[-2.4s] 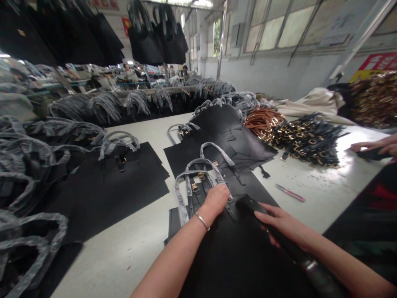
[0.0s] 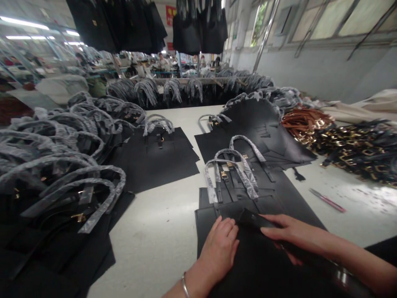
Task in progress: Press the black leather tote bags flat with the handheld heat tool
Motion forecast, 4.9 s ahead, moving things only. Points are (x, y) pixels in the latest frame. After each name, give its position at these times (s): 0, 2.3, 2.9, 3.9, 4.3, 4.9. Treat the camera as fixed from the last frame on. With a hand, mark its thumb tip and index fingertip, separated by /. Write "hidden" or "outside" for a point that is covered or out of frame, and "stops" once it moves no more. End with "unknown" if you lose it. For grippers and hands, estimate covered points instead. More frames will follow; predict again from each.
black handheld heat tool with hose: (263, 227) (220, 209) (233, 236) (221, 232) (212, 228) (217, 215)
left hand: (236, 240)/(240, 228) (256, 256)/(260, 247) (206, 222)/(208, 221) (220, 258)/(224, 253) (218, 258)/(224, 254) (217, 261)/(224, 256)
right hand: (257, 227)/(251, 219) (212, 209)/(212, 195) (233, 242)/(229, 222) (210, 232)/(211, 228) (202, 224)/(207, 228) (207, 216)/(209, 202)

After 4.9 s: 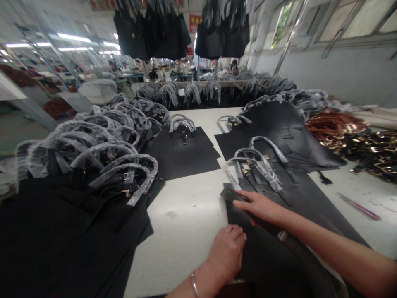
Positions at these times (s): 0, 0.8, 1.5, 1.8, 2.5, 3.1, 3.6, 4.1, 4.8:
black handheld heat tool with hose: (243, 204) (246, 201) (244, 195) (237, 186) (266, 183) (283, 193) (282, 208) (288, 217) (301, 235)
left hand: (242, 244)/(249, 242) (228, 187)/(226, 188) (229, 198)/(228, 199) (236, 220)/(237, 214) (232, 214)/(234, 215) (262, 223)/(266, 212) (248, 176)/(254, 176) (250, 173)/(252, 175) (262, 209)/(258, 212)
right hand: (235, 202)/(234, 193) (244, 202)/(241, 193) (239, 191)/(239, 197) (228, 180)/(233, 186) (260, 178)/(260, 177) (278, 184)/(277, 192) (281, 216)/(278, 199) unknown

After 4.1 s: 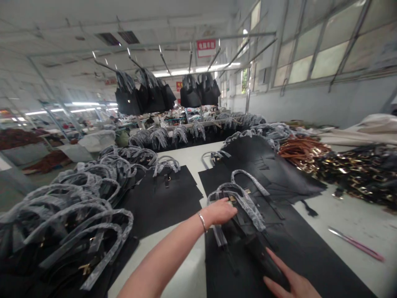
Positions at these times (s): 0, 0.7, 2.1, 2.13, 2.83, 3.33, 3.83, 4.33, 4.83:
black handheld heat tool with hose: (273, 278) outside outside outside outside outside outside outside outside
black leather tote panel with wrapped handle: (257, 265) outside outside outside outside outside (294, 296) outside outside
left hand: (229, 217)/(230, 220) (240, 272)/(242, 275) outside outside outside (276, 269)/(276, 256) (276, 233)/(261, 222) (257, 203)/(264, 204) (269, 277)/(267, 261)

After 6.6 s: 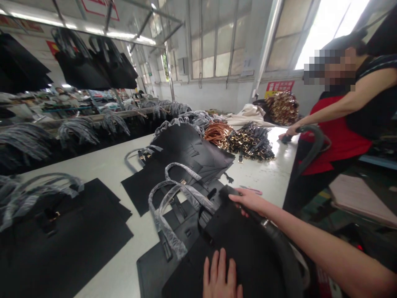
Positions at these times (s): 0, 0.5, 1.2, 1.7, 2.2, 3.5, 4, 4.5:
black handheld heat tool with hose: (239, 203) (233, 244) (214, 229) (217, 247) (209, 277) hidden (248, 216) (253, 221)
black leather tote panel with wrapped handle: (230, 257) (230, 257) (230, 257) (230, 257) (230, 257) (153, 258) (71, 270) (71, 270)
left hand: (238, 282)/(235, 260) (244, 292)/(248, 279) (242, 296)/(247, 289) outside outside (107, 223)/(100, 231) (195, 228)/(190, 212) (217, 250)/(205, 229)
right hand: (230, 194)/(232, 197) (232, 254)/(224, 237) (213, 242)/(211, 220) (220, 259)/(214, 238) outside/(201, 266) unknown

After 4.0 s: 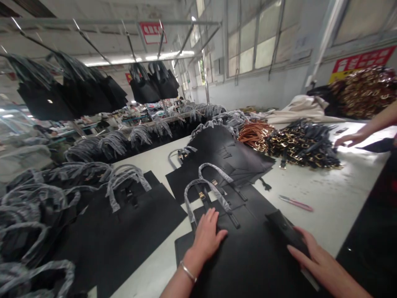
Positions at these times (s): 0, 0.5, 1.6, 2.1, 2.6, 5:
black handheld heat tool with hose: (288, 233) (294, 240) (225, 263) (202, 273) (185, 255) outside
left hand: (224, 229)/(219, 213) (246, 258)/(234, 233) outside/(254, 294) outside/(252, 297) outside/(254, 293) (281, 254)/(288, 259)
right hand: (291, 242)/(293, 230) (295, 246)/(290, 227) (226, 275)/(223, 248) (201, 289)/(201, 269) (180, 277)/(179, 243) outside

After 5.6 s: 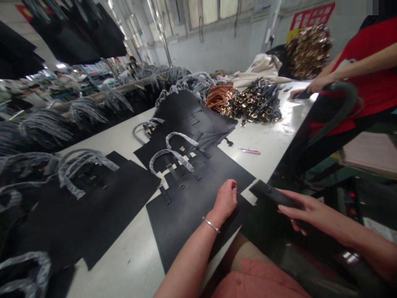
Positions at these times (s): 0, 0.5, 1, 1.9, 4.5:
black handheld heat tool with hose: (274, 196) (262, 200) (235, 191) (223, 183) hidden
black leather tote panel with wrapped handle: (195, 217) (195, 217) (201, 216) (210, 207) (204, 193)
left hand: (236, 189)/(239, 187) (199, 194)/(199, 187) (185, 177)/(187, 177) (205, 179)/(209, 176) (206, 184)/(202, 183)
right hand: (278, 207)/(272, 192) (266, 211)/(259, 198) (235, 199)/(234, 187) (221, 186)/(219, 175) (248, 153)/(249, 154)

